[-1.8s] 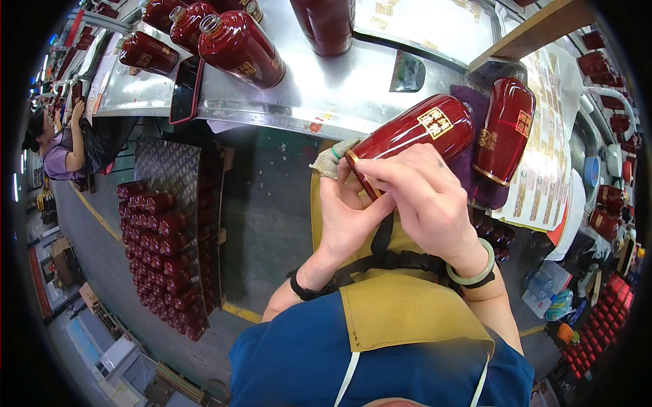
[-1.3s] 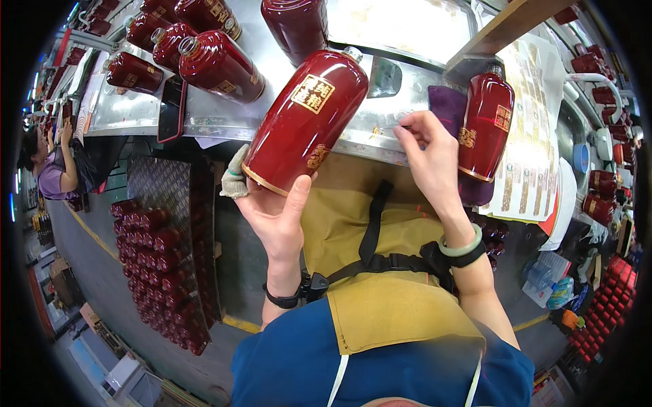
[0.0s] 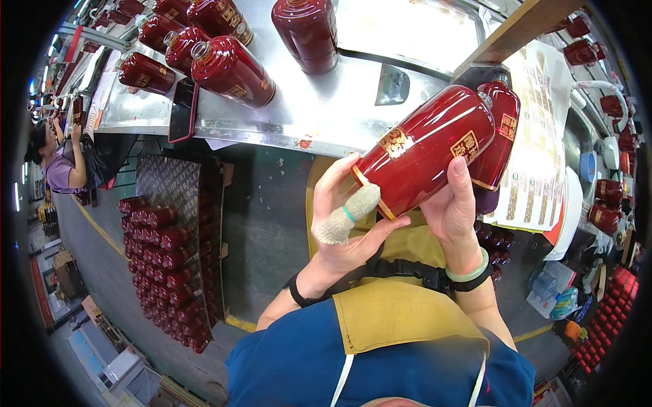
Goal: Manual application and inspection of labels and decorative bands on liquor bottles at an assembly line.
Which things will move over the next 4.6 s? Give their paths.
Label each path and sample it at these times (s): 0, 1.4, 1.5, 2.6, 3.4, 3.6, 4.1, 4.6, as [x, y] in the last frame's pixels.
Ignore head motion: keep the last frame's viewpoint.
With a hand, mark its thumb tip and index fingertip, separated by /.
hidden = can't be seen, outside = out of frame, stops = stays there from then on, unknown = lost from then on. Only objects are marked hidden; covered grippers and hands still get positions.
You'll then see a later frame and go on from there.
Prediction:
red liquor bottle with gold labels: [426, 151] [414, 145] [414, 144] [408, 152] [409, 150] [402, 147] [397, 148] [396, 149]
left hand: [405, 220]/[365, 165] [395, 206]/[385, 181] [395, 205]/[386, 182] [390, 218]/[342, 152] [382, 208]/[351, 161] [383, 211]/[340, 158] [375, 205]/[335, 158] [373, 204]/[339, 165]
right hand: [457, 159]/[435, 128] [435, 140]/[424, 123] [435, 138]/[425, 122] [445, 142]/[420, 122] [440, 134]/[416, 122] [441, 137]/[425, 118] [426, 135]/[414, 118] [427, 134]/[411, 120]

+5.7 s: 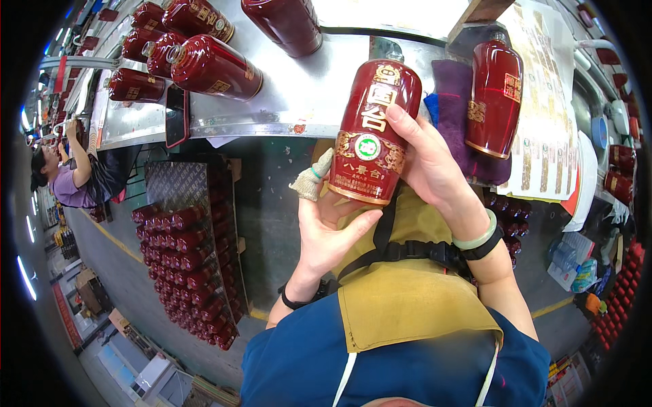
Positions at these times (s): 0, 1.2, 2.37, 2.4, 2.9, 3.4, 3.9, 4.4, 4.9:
left hand: [377, 214]/[329, 153] [375, 213]/[321, 167] [372, 201]/[324, 169] [373, 200]/[324, 167] [373, 200]/[318, 155] [373, 200]/[325, 160] [376, 200]/[331, 161] [379, 199]/[328, 158] [345, 196]/[312, 156]
right hand: [397, 104]/[376, 98] [388, 102]/[365, 106] [392, 105]/[377, 97] [392, 104]/[378, 97] [394, 104]/[373, 94] [395, 103]/[375, 100] [396, 105]/[379, 99] [396, 104]/[379, 96] [411, 102]/[387, 88]

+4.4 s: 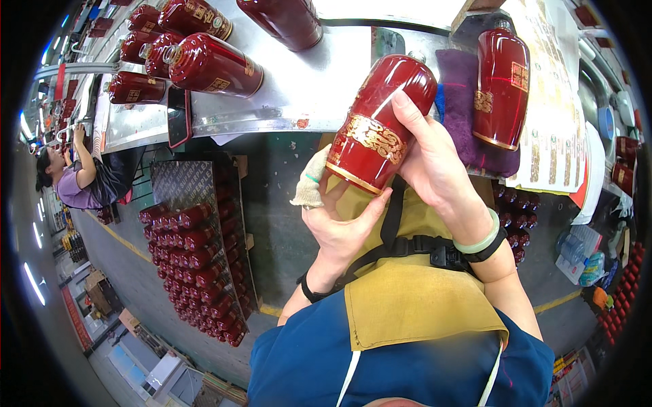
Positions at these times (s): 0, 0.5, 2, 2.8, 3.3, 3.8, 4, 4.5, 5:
red liquor bottle with gold labels: [382, 123] [379, 119] [396, 147] [558, 272] [454, 235] hidden hidden hidden hidden
left hand: [386, 193]/[333, 152] [351, 192]/[316, 151] [291, 227]/[329, 147] [527, 229]/[523, 163] [488, 206]/[488, 177] [473, 208]/[484, 189] [468, 208]/[479, 190] [414, 156]/[415, 134] [383, 77]/[371, 54]
right hand: [400, 96]/[383, 88] [416, 93]/[390, 79] [520, 175]/[542, 118] [561, 295]/[561, 292] [452, 241]/[452, 240] [438, 228]/[436, 229] [443, 231]/[445, 229] [545, 209]/[547, 205] [536, 140]/[543, 133]

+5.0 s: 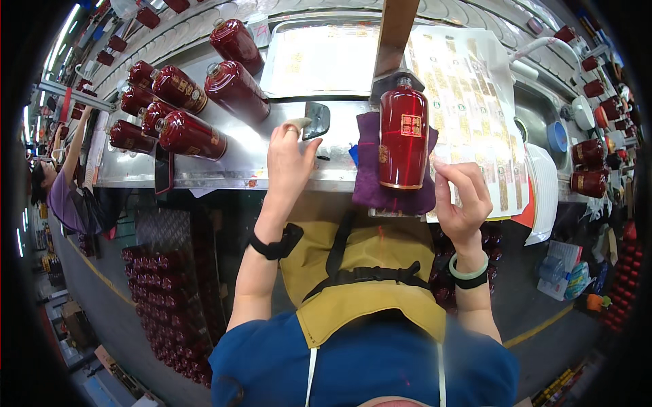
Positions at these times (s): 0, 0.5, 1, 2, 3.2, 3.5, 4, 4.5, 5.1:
dark flat scraper card: [317, 120] [317, 120] [317, 120] [317, 120] [317, 120] [321, 117] [393, 162] [452, 174] [438, 191]
left hand: [315, 143]/[306, 125] [320, 160]/[326, 142] [362, 162]/[360, 146] [325, 118]/[317, 108] [310, 139]/[299, 126] [327, 133]/[316, 114] [368, 164]/[376, 149] [400, 196]/[404, 157] [394, 185]/[385, 146]
right hand: [439, 174]/[440, 166] [431, 169]/[430, 159] [373, 173]/[369, 150] unknown

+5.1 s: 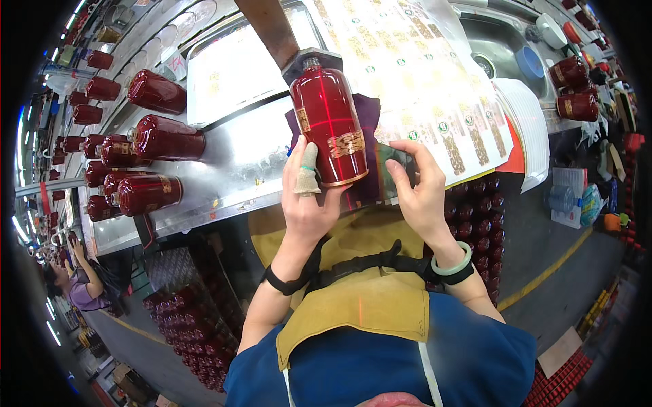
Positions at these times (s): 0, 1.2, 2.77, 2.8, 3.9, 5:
dark flat scraper card: [393, 168] [377, 177] [393, 170] [395, 168] [404, 161] [366, 186]
left hand: [342, 176]/[312, 142] [343, 179]/[337, 142] [333, 185]/[322, 162] [337, 184]/[328, 165] [339, 186]/[340, 180] [337, 182]/[306, 138]
right hand: [388, 166]/[392, 149] [373, 171]/[376, 155] [392, 162]/[396, 148] [393, 161]/[397, 147] [403, 152]/[407, 136] [374, 173]/[379, 161]

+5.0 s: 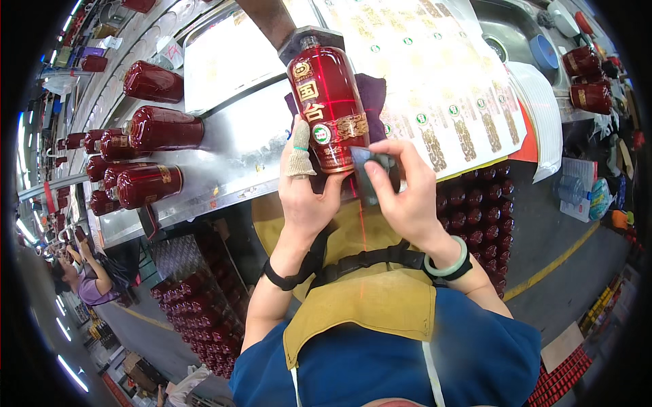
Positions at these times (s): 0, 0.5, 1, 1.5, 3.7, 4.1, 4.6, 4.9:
red liquor bottle with gold labels: [328, 108] [332, 107] [333, 105] [334, 108] [392, 175] [428, 175] [533, 223] [500, 301]
dark flat scraper card: [371, 173] [399, 158] [388, 160] [356, 84] hidden hidden hidden hidden
left hand: [340, 167]/[305, 122] [330, 166]/[304, 125] [341, 164]/[302, 119] [353, 164]/[297, 115] [402, 226]/[378, 184] [403, 225]/[371, 130] [345, 193]/[351, 172] [377, 182]/[391, 170]
right hand: [379, 159]/[384, 146] [393, 148]/[401, 137] [391, 149]/[397, 140] [393, 100]/[378, 80] [428, 147]/[443, 138] [477, 138]/[473, 135] [572, 241]/[569, 242] [517, 307]/[515, 313]

